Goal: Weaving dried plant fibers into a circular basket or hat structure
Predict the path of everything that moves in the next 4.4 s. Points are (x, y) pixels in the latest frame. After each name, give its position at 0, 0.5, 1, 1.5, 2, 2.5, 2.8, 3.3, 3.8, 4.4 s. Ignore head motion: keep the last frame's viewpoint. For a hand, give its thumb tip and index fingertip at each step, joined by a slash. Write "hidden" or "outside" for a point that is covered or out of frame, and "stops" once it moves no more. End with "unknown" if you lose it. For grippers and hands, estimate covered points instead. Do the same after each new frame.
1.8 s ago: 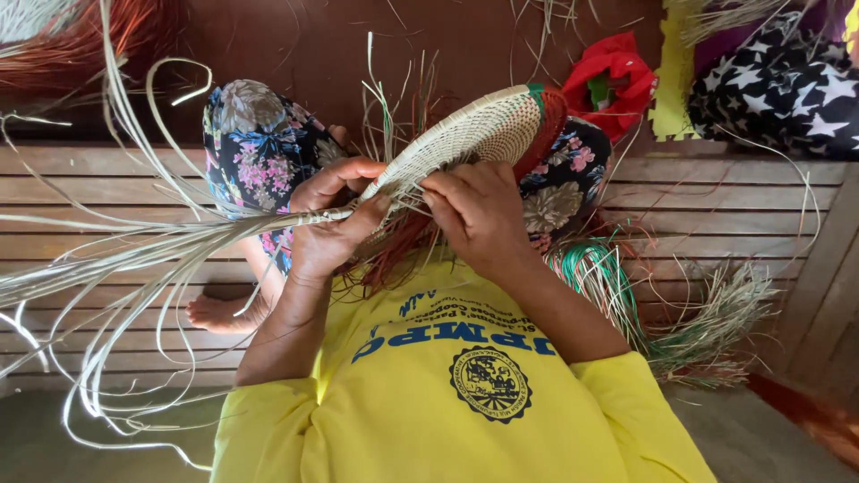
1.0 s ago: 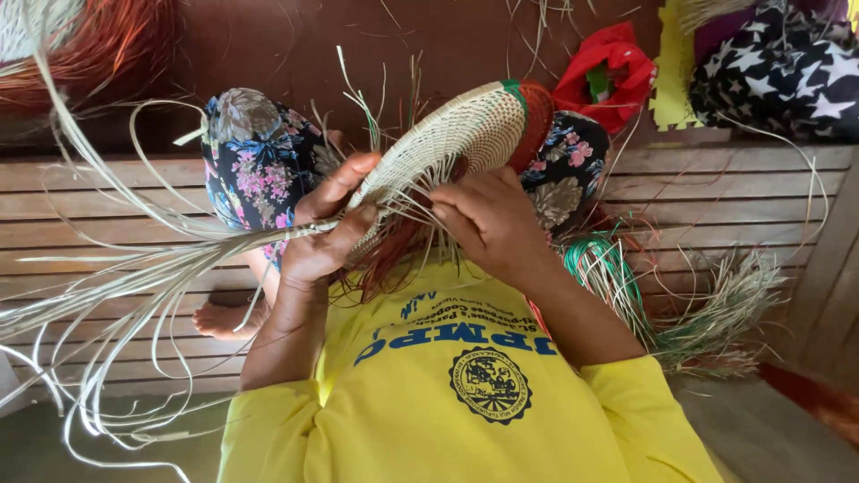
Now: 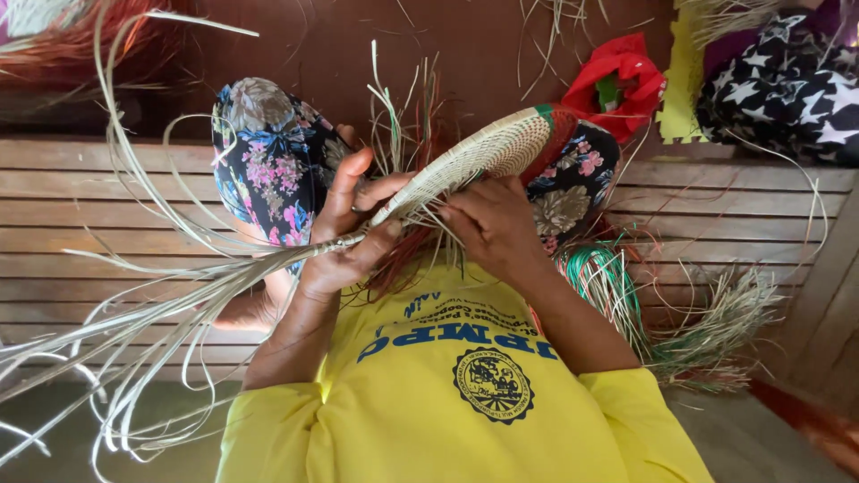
round woven fiber piece in cream, green and red with loose strands: (476, 158) (486, 163) (485, 162) (484, 162) (487, 159) (466, 161) (451, 155) (446, 156) (438, 161) (427, 168)
left hand: (407, 229)/(368, 154) (408, 258)/(386, 169) (394, 234)/(381, 159) (395, 234)/(379, 155) (398, 239)/(380, 160) (374, 228)/(348, 145) (360, 233)/(353, 163) (360, 242)/(356, 165) (343, 231)/(343, 185) (341, 215)/(333, 175)
right hand: (445, 212)/(447, 215) (459, 207)/(454, 196) (443, 206)/(444, 199) (444, 203)/(445, 206) (453, 198)/(447, 207) (459, 202)/(451, 205) (430, 196)/(420, 179) (421, 198)/(409, 179) (405, 205)/(395, 195) (383, 206)/(381, 198)

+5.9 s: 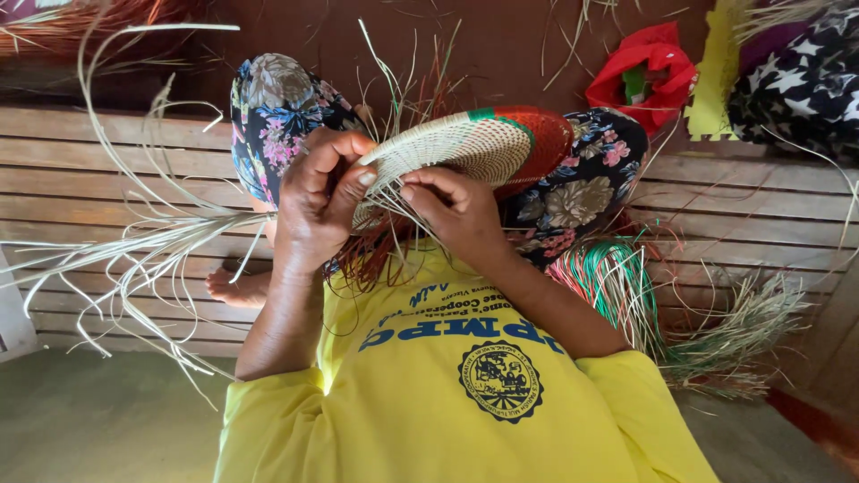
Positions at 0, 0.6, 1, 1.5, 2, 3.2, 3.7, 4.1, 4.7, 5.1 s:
round woven fiber piece in cream, green and red with loose strands: (459, 156) (453, 145) (451, 143) (449, 146) (446, 142) (470, 173) (471, 174) (459, 163) (464, 160) (453, 157)
left hand: (369, 163)/(370, 143) (361, 144)/(369, 127) (361, 144)/(367, 126) (359, 154)/(363, 137) (355, 146)/(359, 126) (389, 204)/(393, 168) (394, 202)/(399, 172) (377, 181)/(387, 154) (382, 186)/(391, 153) (367, 165)/(372, 132)
right hand: (407, 191)/(401, 177) (414, 170)/(403, 153) (401, 175)/(400, 166) (413, 181)/(410, 187) (422, 179)/(409, 166) (433, 211)/(430, 215) (433, 219)/(425, 216) (436, 211)/(423, 198) (410, 199)/(415, 206) (434, 220)/(439, 232)

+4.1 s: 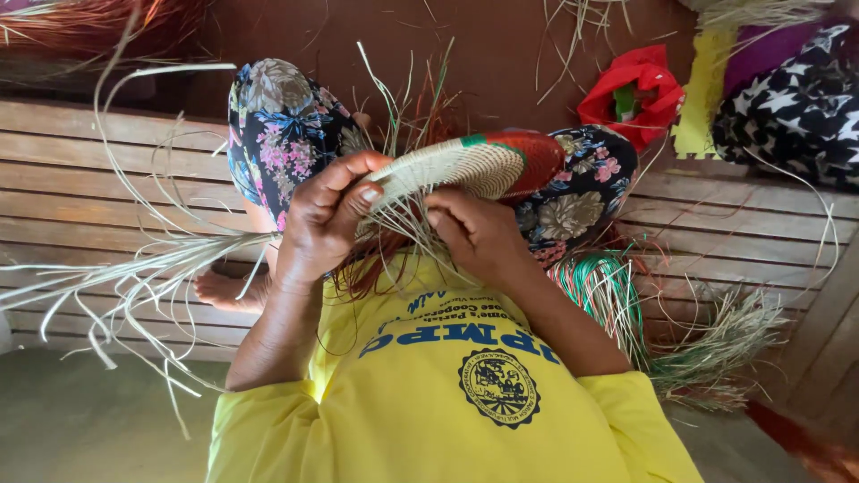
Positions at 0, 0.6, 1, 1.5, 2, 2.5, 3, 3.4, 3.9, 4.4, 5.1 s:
round woven fiber piece in cream, green and red with loose strands: (456, 172) (462, 169) (450, 166) (477, 204) (456, 226) (456, 179) (451, 154) stops
left hand: (376, 187)/(386, 161) (380, 192)/(391, 159) (366, 171)/(372, 138) (390, 222)/(394, 199) (389, 248)/(400, 222) (385, 181)/(392, 165) (377, 132)/(383, 118) (371, 134)/(377, 128) (386, 134)/(411, 106) (384, 145)/(404, 120) (394, 137)/(417, 116)
right hand: (433, 218)/(420, 205) (406, 205)/(412, 212) (430, 226)/(433, 239) (644, 224)/(634, 220) (462, 229)/(453, 209) (454, 164)/(451, 146) (411, 185)/(401, 178) (403, 190)/(399, 190) (427, 188)/(418, 174) (404, 186)/(396, 185) (433, 197)/(424, 183)

